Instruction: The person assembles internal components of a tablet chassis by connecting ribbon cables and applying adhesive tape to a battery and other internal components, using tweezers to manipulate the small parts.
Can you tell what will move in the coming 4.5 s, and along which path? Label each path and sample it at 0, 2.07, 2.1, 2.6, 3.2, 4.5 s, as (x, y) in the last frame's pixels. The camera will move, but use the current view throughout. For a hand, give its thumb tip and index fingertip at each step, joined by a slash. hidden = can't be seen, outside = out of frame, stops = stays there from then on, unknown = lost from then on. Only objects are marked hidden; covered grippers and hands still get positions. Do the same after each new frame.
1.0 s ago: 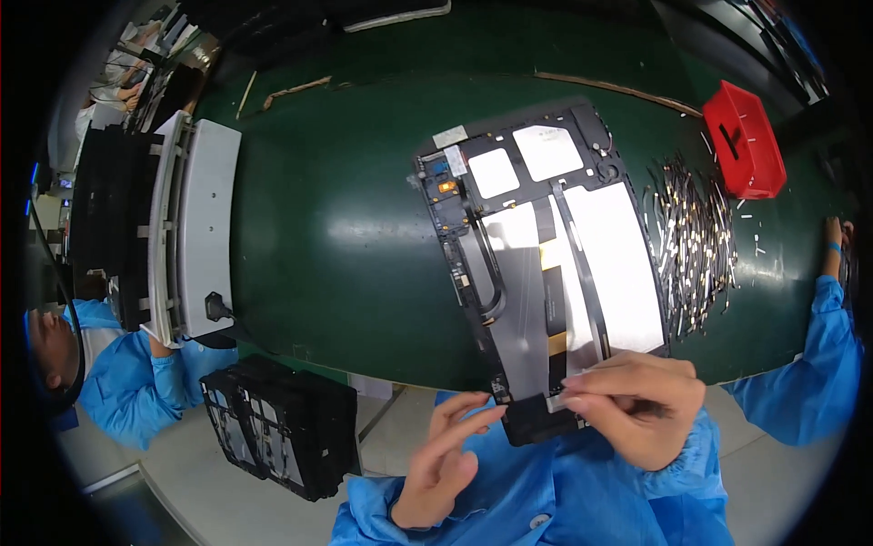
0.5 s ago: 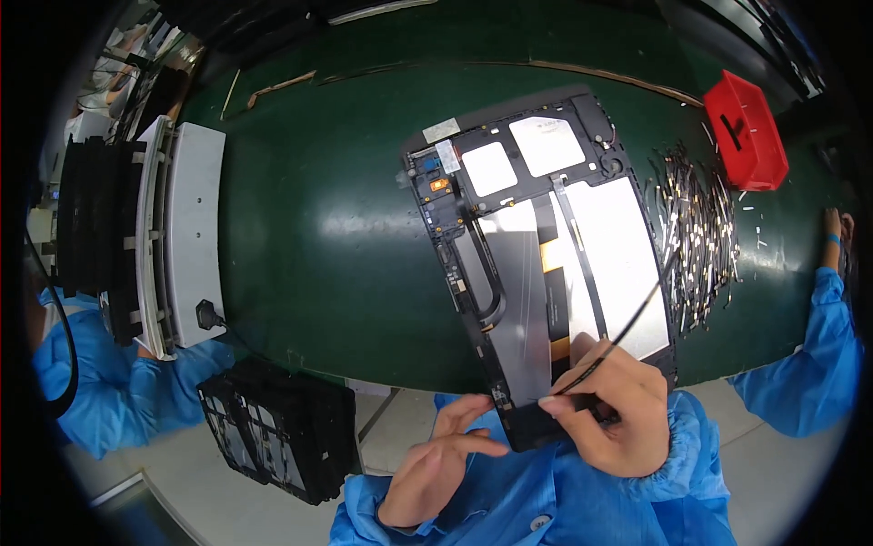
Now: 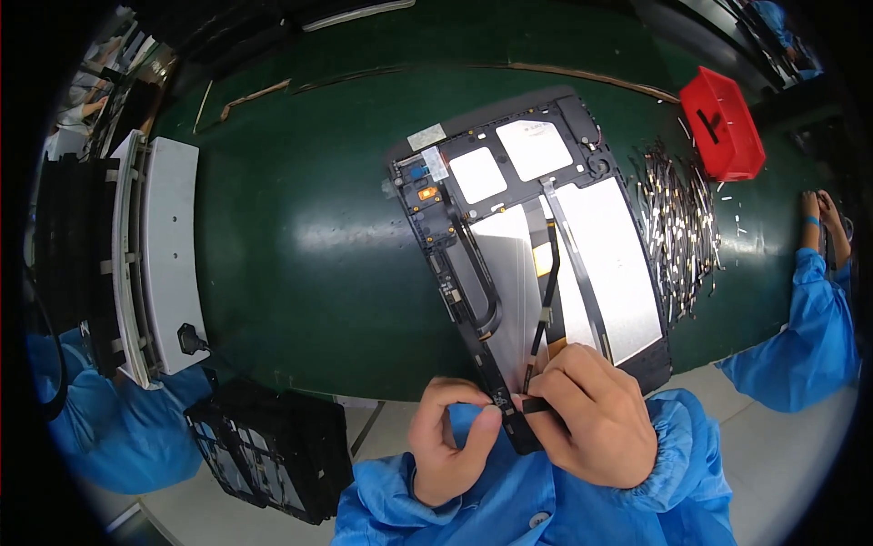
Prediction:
thin black ribbon cable: (546, 311) (531, 438) (532, 437) (510, 487) (504, 420) (536, 335)
left hand: (496, 411)/(482, 397) (518, 450)/(521, 429) (520, 450)/(524, 430) (526, 440)/(530, 430) (523, 385)/(520, 370) (524, 333)/(523, 320)
right hand: (534, 415)/(535, 386) (540, 457)/(523, 436) (542, 454)/(525, 434) (779, 170)/(782, 157) (572, 437)/(559, 413) (549, 425)/(527, 403)

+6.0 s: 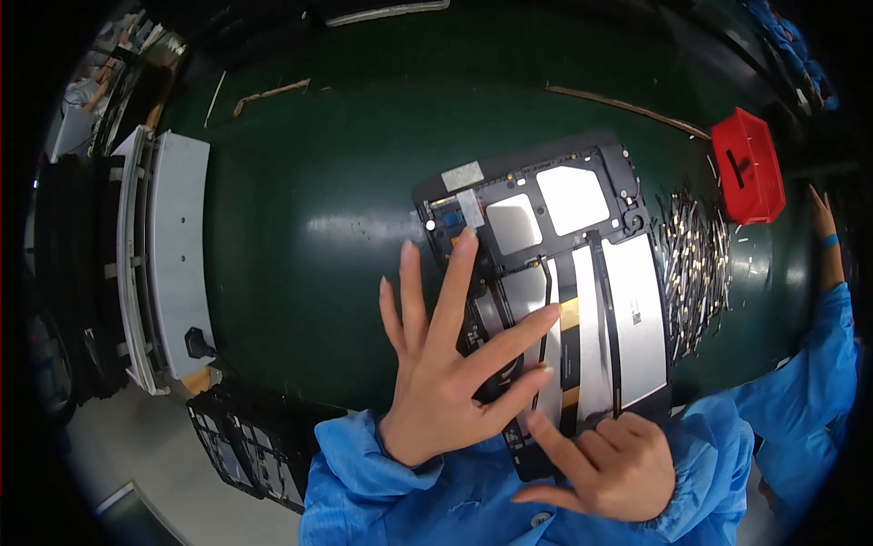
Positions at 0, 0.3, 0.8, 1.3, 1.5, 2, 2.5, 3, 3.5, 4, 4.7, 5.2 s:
black tablet chassis with silver panels: (552, 300) (568, 302) (571, 308) outside outside stops
thin black ribbon cable: (543, 341) (548, 331) (527, 350) outside hidden hidden hidden hidden hidden hidden hidden hidden
thin black ribbon cable: hidden hidden hidden hidden hidden hidden hidden (692, 309) (654, 398) (616, 392) (585, 328) (546, 325)
left hand: (531, 369)/(541, 321) (544, 359)/(513, 272) (496, 467)/(446, 356) (427, 370)/(408, 326) (437, 360)/(411, 326) (431, 366)/(424, 336) (449, 370)/(443, 338) (474, 412)/(473, 386) (504, 447)/(505, 413) (495, 454)/(505, 414) (504, 402)/(482, 369) (498, 400)/(482, 372)
right hand: (522, 503)/(541, 422) (535, 500)/(557, 425) (658, 392)/(666, 336) (715, 6)/(701, 11) outside outside (678, 319)/(691, 317) (695, 314)/(694, 318) (645, 400)/(647, 394) (575, 406)/(577, 399) (552, 407)/(552, 385) (546, 412)/(546, 396)

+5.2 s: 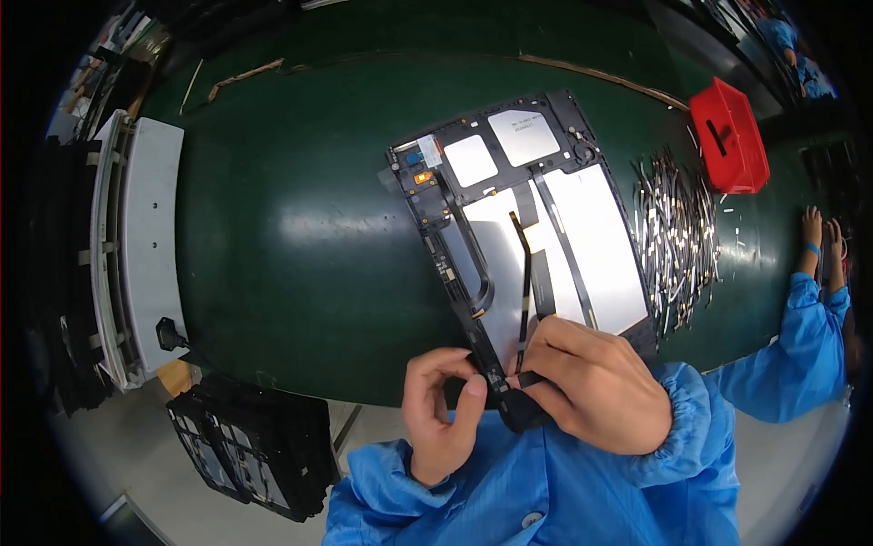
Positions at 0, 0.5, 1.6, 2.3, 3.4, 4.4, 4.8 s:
thin black ribbon cable: (525, 293) (508, 296) (523, 384) (564, 371) (504, 374) (523, 324) (521, 308)
left hand: (480, 382)/(459, 351) (491, 378)/(474, 370) (510, 402)/(511, 384) (540, 396)/(547, 368) (511, 367)/(499, 349) (522, 318)/(513, 307) (517, 313)/(505, 308)
right hand: (533, 390)/(532, 372) (530, 389)/(524, 367) (539, 379)/(547, 362) (570, 361)/(566, 347) (638, 357)/(635, 332) (548, 398)/(528, 376) (546, 400)/(528, 377)

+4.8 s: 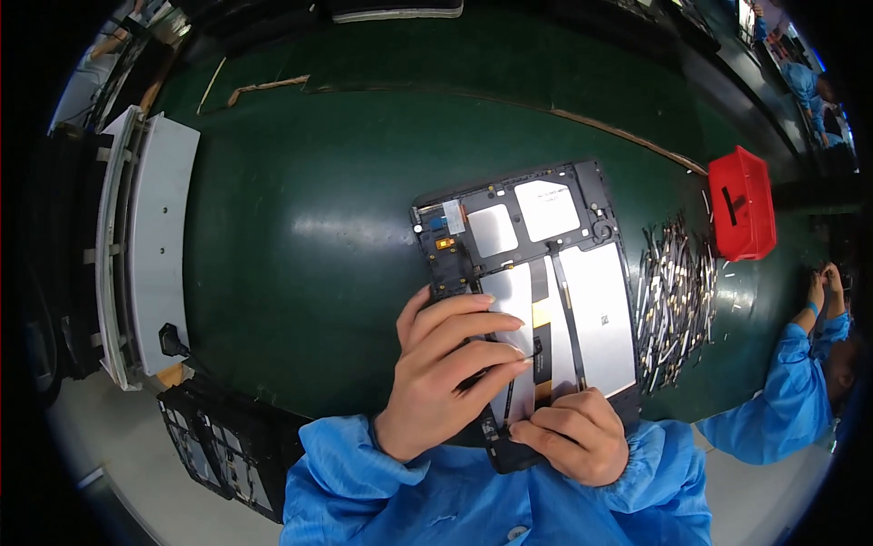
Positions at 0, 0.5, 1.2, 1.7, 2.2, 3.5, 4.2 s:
black tablet chassis with silver panels: (532, 308) (532, 308) (532, 308) (537, 314) (627, 219) outside outside
thin black ribbon cable: (521, 363) (516, 340) (509, 340) (503, 348) (560, 268) hidden hidden
left hand: (517, 369)/(507, 365) (518, 370)/(511, 334) (521, 387)/(503, 319) (474, 420)/(420, 336) (375, 476)/(379, 338) (388, 338)/(396, 255) (550, 424)/(546, 378)
right hand: (533, 446)/(520, 426) (531, 441)/(519, 429) (503, 479)/(510, 414) (596, 382)/(629, 325) (731, 305)/(727, 231) (724, 242)/(728, 231) (694, 340)/(694, 340)

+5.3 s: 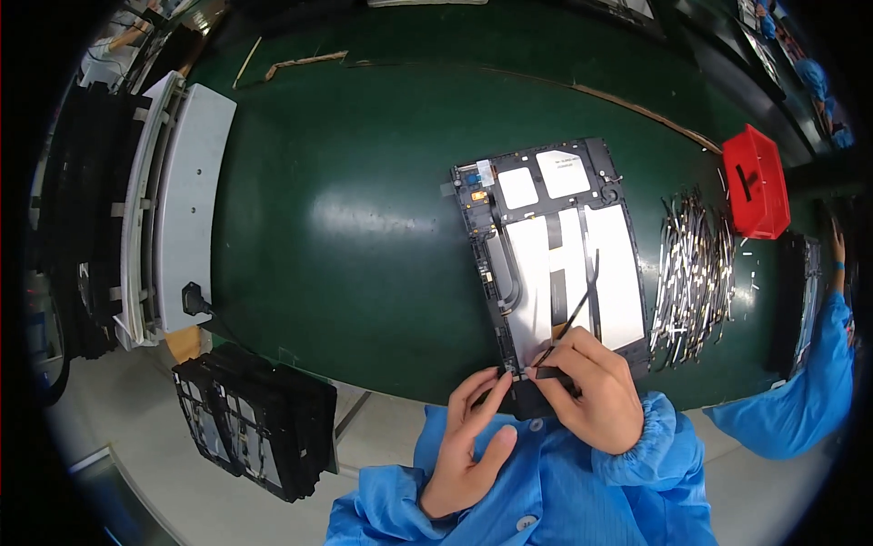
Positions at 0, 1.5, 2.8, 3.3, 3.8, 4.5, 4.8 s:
thin black ribbon cable: (576, 311) (519, 302) (514, 380) (518, 397) (523, 415) (509, 331) (517, 337)
left hand: (514, 430)/(510, 381) (501, 377)/(486, 357) (499, 412)/(500, 395) (509, 404)/(513, 390) (517, 384)/(531, 384) (524, 337)/(523, 326) (519, 338)/(519, 325)
right hand: (542, 379)/(547, 365) (535, 384)/(534, 362) (528, 401)/(541, 376) (539, 401)/(536, 378) (762, 283)/(762, 273) (559, 388)/(558, 374) (549, 389)/(542, 368)

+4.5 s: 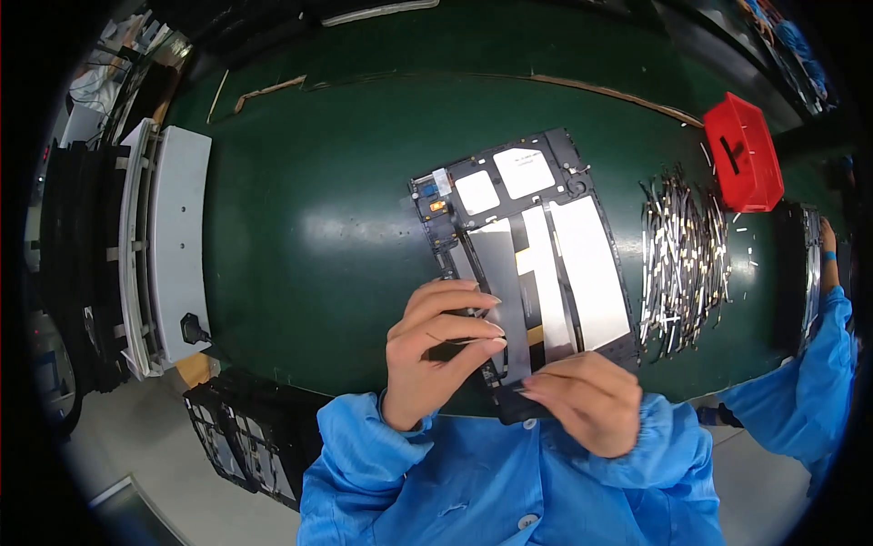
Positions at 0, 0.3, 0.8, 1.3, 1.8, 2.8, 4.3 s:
black tablet chassis with silver panels: (529, 266) (529, 266) (529, 266) (529, 266) (529, 266) (529, 266) outside
thin black ribbon cable: (484, 336) (494, 341) (516, 325) (511, 321) (509, 290) (479, 290) outside
left hand: (498, 342)/(494, 331) (492, 343)/(490, 330) (510, 314)/(507, 308) (510, 308)/(504, 303) (507, 323)/(504, 293) (445, 328)/(392, 271) (557, 240)/(531, 166)
right hand: (540, 391)/(535, 377) (533, 391)/(521, 371) (534, 395)/(519, 374) (532, 403)/(517, 378) (526, 397)/(517, 382) (543, 353)/(581, 286) outside

